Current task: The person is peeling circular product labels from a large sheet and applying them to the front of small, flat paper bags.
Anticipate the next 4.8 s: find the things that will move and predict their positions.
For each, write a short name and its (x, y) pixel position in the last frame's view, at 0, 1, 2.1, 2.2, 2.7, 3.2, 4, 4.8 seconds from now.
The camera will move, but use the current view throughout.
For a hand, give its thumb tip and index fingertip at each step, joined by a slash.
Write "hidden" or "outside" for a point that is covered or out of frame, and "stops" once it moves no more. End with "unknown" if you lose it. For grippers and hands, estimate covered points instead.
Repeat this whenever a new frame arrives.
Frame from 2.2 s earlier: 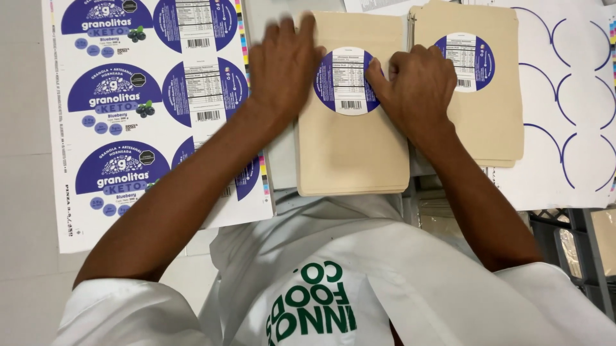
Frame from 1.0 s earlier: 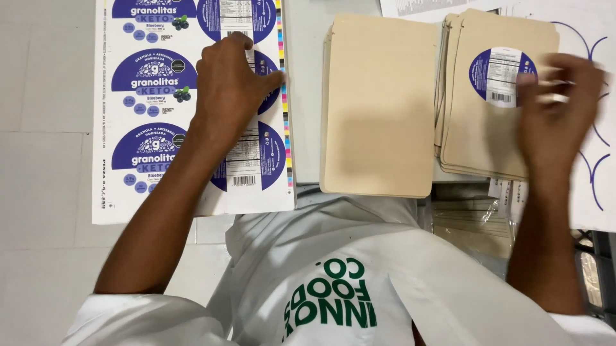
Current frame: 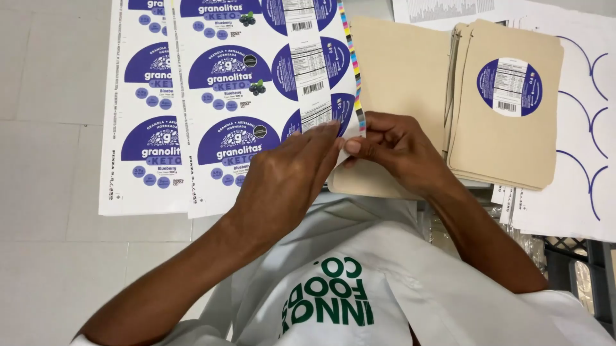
kraft paper bag: (397, 106) (397, 106) (397, 106) (397, 106) (397, 106) (397, 106) (397, 106) (419, 111)
printed label sheet: (265, 96) (305, 106) (336, 113) (339, 114) (352, 106) (364, 51) outside hidden
round purple nutrition label: (318, 120) (465, 300) stops
round purple nutrition label: (310, 69) (351, 67) (324, 300) stops
round purple nutrition label: (299, 8) (299, 8) (299, 8) outside outside outside (414, 87) (436, 86)
left hand: (337, 151)/(339, 128) (385, 102)/(374, 61) (391, 98)/(402, 18) (405, 52)/outside outside/(358, 6) outside (373, 67)/(364, 74) (382, 47)/(386, 27)
right hand: (348, 146)/(335, 136) (381, 105)/(368, 89) (404, 78)/(400, 51) (412, 69)/(409, 38) (431, 52)/(419, 45) unknown

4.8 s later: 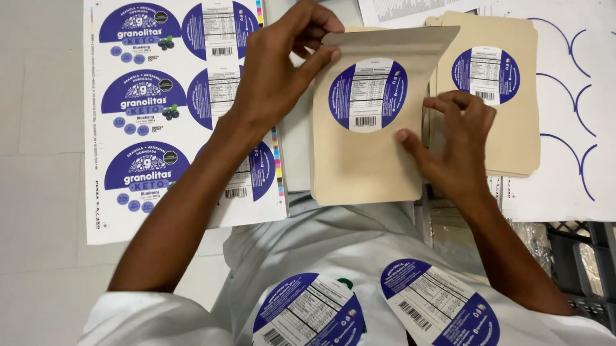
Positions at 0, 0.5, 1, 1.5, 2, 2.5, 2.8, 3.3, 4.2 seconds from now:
kraft paper bag: (372, 115) (494, 87) (492, 91) (492, 91) (492, 91) (492, 91) (492, 91) hidden hidden
kraft paper bag: hidden (370, 112) (370, 112) (370, 112) (370, 112) (371, 112) (428, 91) (495, 95) (495, 95)
round purple nutrition label: (439, 304) (439, 304) (439, 304) (439, 304) (439, 304) (439, 304) (439, 304) (453, 213) (366, 92)
round purple nutrition label: (308, 314) (308, 312) (311, 313) (358, 117) (363, 100) (365, 96) (426, 70) (492, 82) (492, 82)
round purple nutrition label: (368, 94) (494, 67) (512, 67) (512, 67) (512, 67) (512, 67) (512, 67) hidden hidden
left hand: (340, 52)/(338, 33) (295, 275)/(296, 272) (295, 292)/(290, 289) (328, 87)/(316, 93) (337, 72)/(325, 75) (330, 54)/(337, 30) (383, 102)/(354, 68) (402, 177)/(404, 175) (332, 56)/(325, 33)
right hand: (400, 132)/(424, 102) (554, 86)/(566, 81) (467, 86)/(471, 81) (420, 85)/(388, 122) (394, 75)/(403, 92) (364, 158)/(372, 113) (478, 102)/(474, 102) (519, 82)/(504, 91) (368, 82)/(385, 58)

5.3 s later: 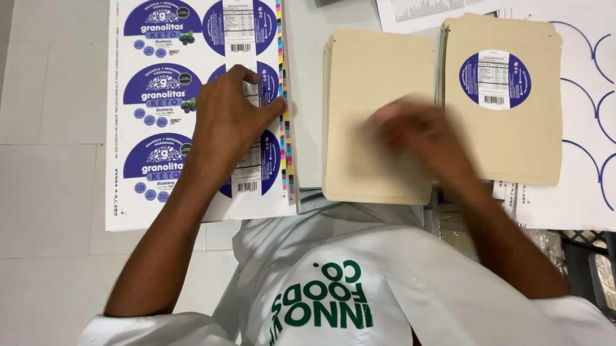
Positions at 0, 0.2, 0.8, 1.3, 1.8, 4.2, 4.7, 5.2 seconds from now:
printed label sheet: (199, 108) (197, 110) (243, 95) (284, 98) (297, 103) outside outside hidden
round purple nutrition label: (245, 161) (245, 161) (302, 125) (458, 271) (449, 291) stops
round purple nutrition label: (245, 91) (245, 91) (245, 91) (245, 91) (334, 61) (320, 287) stops
round purple nutrition label: (240, 27) (240, 27) (240, 27) (240, 27) (240, 27) outside (391, 93) (382, 86)
left hand: (283, 100)/(256, 85) (281, 98)/(257, 87) (307, 136)/(317, 123) (422, 280)/(461, 270) (352, 98)/(351, 81) outside (363, 68)/(348, 86) (358, 62)/(343, 59)
right hand: (399, 115)/(387, 120) (276, 189)/(279, 197) (337, 139)/(321, 136) (398, 112)/(389, 121) (358, 107)/(344, 86) unknown

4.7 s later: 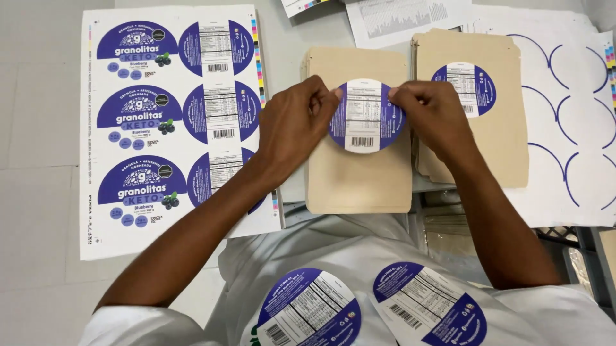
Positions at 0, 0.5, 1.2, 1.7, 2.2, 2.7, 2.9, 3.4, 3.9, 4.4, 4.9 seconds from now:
kraft paper bag: (359, 130) (359, 130) (369, 116) (479, 105) (479, 105) (479, 105) (479, 105) (479, 105) hidden hidden hidden
kraft paper bag: hidden hidden hidden (363, 130) (363, 130) (363, 130) (363, 130) (433, 97) (483, 101) stops
round purple nutrition label: (429, 305) (429, 305) (429, 305) (429, 305) (429, 305) (429, 305) (429, 305) (429, 305) (448, 255) (367, 123) (356, 115)
round purple nutrition label: (309, 309) (309, 309) (309, 309) (278, 243) (363, 109) (358, 110) (359, 110) (424, 72) (479, 79) stops
round purple nutrition label: (365, 115) (358, 105) (367, 104) (483, 83) (483, 83) (483, 83) (483, 83) (483, 83) hidden hidden hidden
left hand: (338, 90)/(325, 107) (335, 82)/(320, 79) (328, 81)/(312, 46) (265, 196)/(266, 193) (338, 78)/(329, 89) (331, 77)/(324, 55) (329, 77)/(324, 54) (390, 151)/(365, 125) (421, 205)/(411, 207) (346, 86)/(334, 106) (325, 82)/(320, 62)
right hand: (393, 90)/(387, 110) (378, 82)/(395, 96) (409, 131)/(427, 127) (511, 96)/(532, 88) (393, 89)/(399, 109) (373, 97)/(389, 87) (331, 159)/(324, 119) (490, 107)/(489, 110) (502, 97)/(485, 111) (395, 99)/(403, 120) (367, 101)/(383, 93)

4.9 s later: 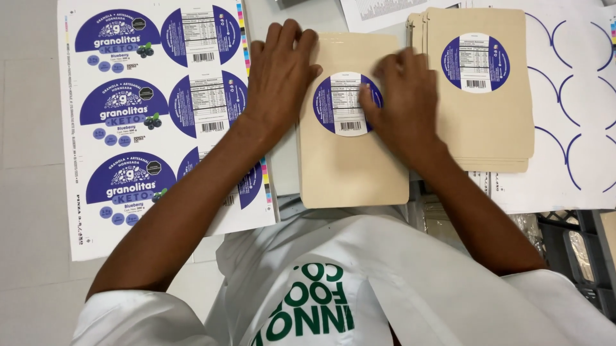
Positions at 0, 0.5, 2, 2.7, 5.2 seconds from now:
kraft paper bag: (353, 120) (359, 116) (472, 86) stops
printed label sheet: (164, 122) (164, 122) (186, 119) (242, 111) hidden
round purple nutrition label: (347, 104) (357, 100) (463, 68) stops
round purple nutrition label: (219, 178) (219, 178) (243, 142) (374, 215) (402, 286)
left hand: (316, 70)/(309, 49) (326, 55)/(313, 36) (274, 165)/(272, 139) (367, 254)/(389, 234) outside/(204, 19)
right hand: (360, 89)/(376, 80) (396, 126)/(422, 102) (283, 149)/(275, 149) (366, 119)/(365, 134) unknown

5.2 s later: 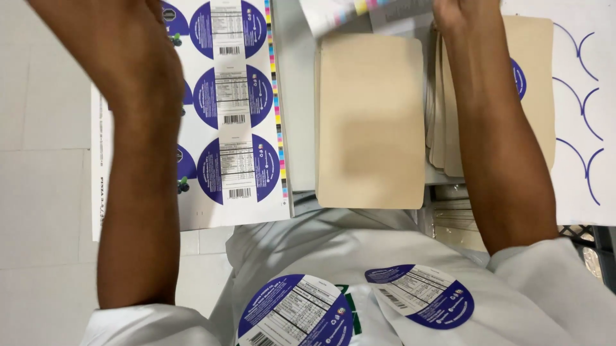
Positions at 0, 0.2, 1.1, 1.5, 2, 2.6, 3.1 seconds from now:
kraft paper bag: (371, 122) (371, 122) (371, 122) (371, 122) (411, 107) (503, 95) (503, 95)
round purple nutrition label: (295, 315) (295, 315) (295, 315) (295, 315) (295, 315) (334, 138) (368, 106)
round purple nutrition label: hidden hidden (370, 107) (370, 107) (407, 94) (496, 72) (496, 72)
left hand: outside/(240, 20) (274, 11)/(260, 50) (350, 81)/(334, 90) (333, 71)/(333, 51) (331, 116)/(309, 94) (306, 106)/(300, 104) (347, 72)/(346, 72)

